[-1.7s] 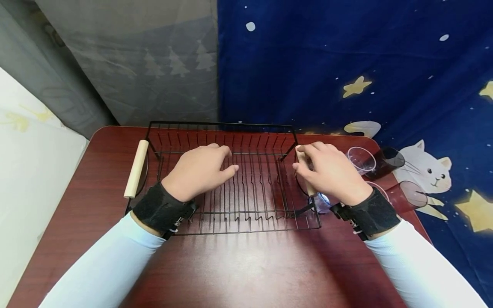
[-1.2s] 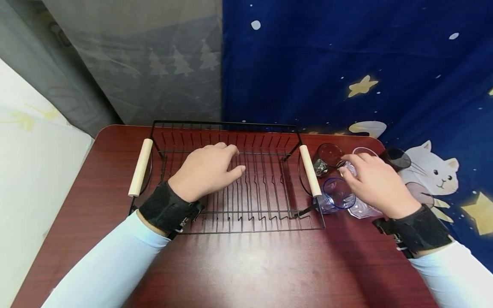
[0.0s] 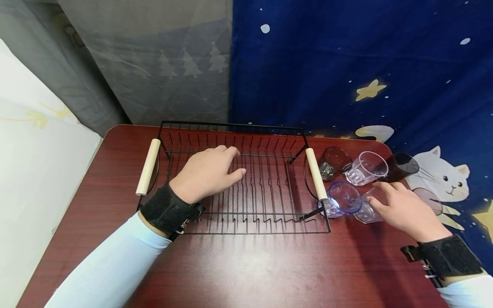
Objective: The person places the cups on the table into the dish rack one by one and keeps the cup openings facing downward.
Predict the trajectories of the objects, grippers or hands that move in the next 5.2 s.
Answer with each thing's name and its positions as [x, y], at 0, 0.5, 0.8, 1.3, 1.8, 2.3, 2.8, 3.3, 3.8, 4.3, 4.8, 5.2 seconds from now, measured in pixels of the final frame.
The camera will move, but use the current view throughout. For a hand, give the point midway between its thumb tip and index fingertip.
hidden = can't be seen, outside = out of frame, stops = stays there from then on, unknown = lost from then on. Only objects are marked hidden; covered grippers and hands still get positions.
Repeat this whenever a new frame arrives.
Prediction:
clear plastic cup: [372, 206] [369, 207] [371, 204] [378, 196] [381, 181] [370, 167] [338, 161] [297, 166] [273, 174] [266, 175] stops
left hand: [245, 163] [245, 164] [244, 164] [243, 165] [243, 166] [244, 165] [246, 166] [251, 169] [257, 177] [260, 176] [259, 172] [264, 170]
right hand: [376, 192] [372, 194] [372, 192] [380, 183] [377, 169] [366, 156] [333, 156] [300, 162] [282, 170] [280, 174] [279, 174] [274, 176]

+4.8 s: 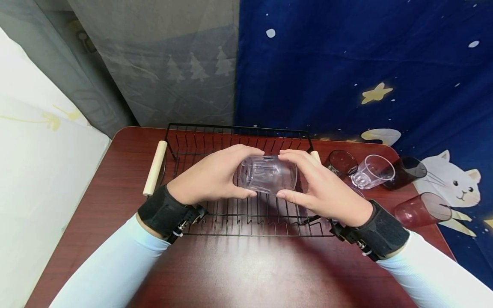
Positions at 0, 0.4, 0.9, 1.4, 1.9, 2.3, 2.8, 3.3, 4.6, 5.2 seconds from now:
clear plastic cup: [267, 175] [266, 178] [263, 181] [254, 177] [245, 170] [240, 164] [240, 161] [241, 158] stops
left hand: [263, 174] [268, 172] [269, 173] [262, 168] [253, 160] [248, 155] [250, 151] [249, 147] [273, 164] [289, 181]
right hand: [283, 176] [278, 178] [273, 181] [283, 178] [293, 177] [297, 175] [297, 177] [297, 178] [312, 168] [343, 158]

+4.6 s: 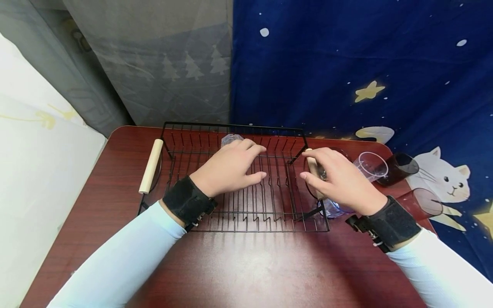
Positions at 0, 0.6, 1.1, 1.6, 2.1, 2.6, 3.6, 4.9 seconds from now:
clear plastic cup: [370, 168] [370, 168] [370, 168] [370, 168] [357, 169] [356, 169] [358, 171] [362, 152]
left hand: [268, 162] [283, 178] [294, 193] [298, 200] [294, 199] [292, 198] [279, 182] [271, 174]
right hand: [307, 165] [337, 155] [357, 156] [362, 158] [365, 160] [363, 161] [363, 167] [375, 151]

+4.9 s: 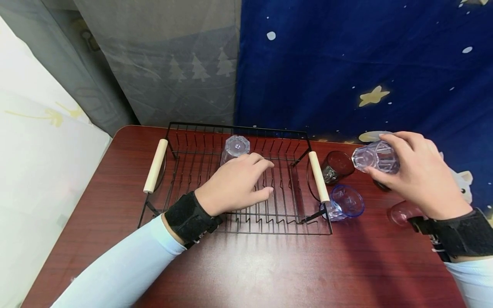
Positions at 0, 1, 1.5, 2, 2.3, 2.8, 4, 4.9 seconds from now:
clear plastic cup: [375, 158] [322, 167] [302, 174] [295, 177] [293, 179] [293, 179] [287, 178] [277, 168]
left hand: [275, 176] [275, 176] [279, 177] [281, 181] [283, 180] [282, 178] [294, 173] [287, 162]
right hand: [379, 155] [325, 165] [308, 170] [305, 173] [305, 175] [306, 177] [298, 182] [303, 186]

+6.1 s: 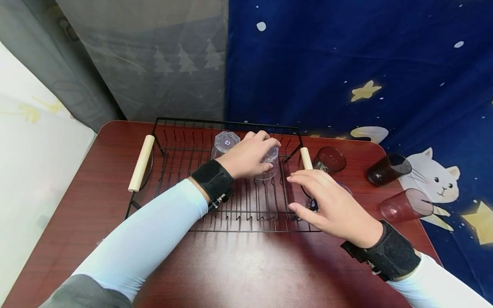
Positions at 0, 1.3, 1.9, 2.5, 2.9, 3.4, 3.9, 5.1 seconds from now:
left hand: [281, 156] [287, 150] [287, 165] [290, 180] [296, 190] [304, 199] [305, 208] [298, 197]
right hand: [293, 192] [304, 183] [304, 175] [322, 176] [330, 185] [330, 192] [327, 193] [336, 187]

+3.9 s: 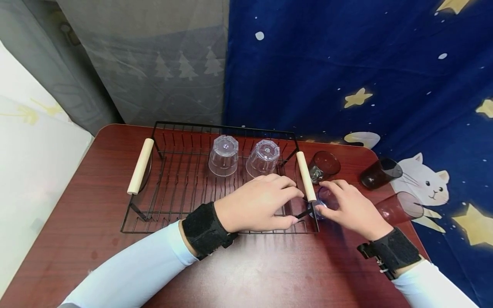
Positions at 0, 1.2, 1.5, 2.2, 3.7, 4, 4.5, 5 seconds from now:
blue translucent cup: [327, 200] [331, 195] [341, 188] [309, 189] [270, 186] [265, 188] [244, 184] [232, 189]
left hand: [302, 208] [295, 198] [293, 192] [287, 185] [278, 182] [279, 184] [260, 179] [244, 184]
right hand: [322, 196] [331, 190] [343, 183] [321, 182] [289, 188] [283, 192] [299, 189] [304, 191]

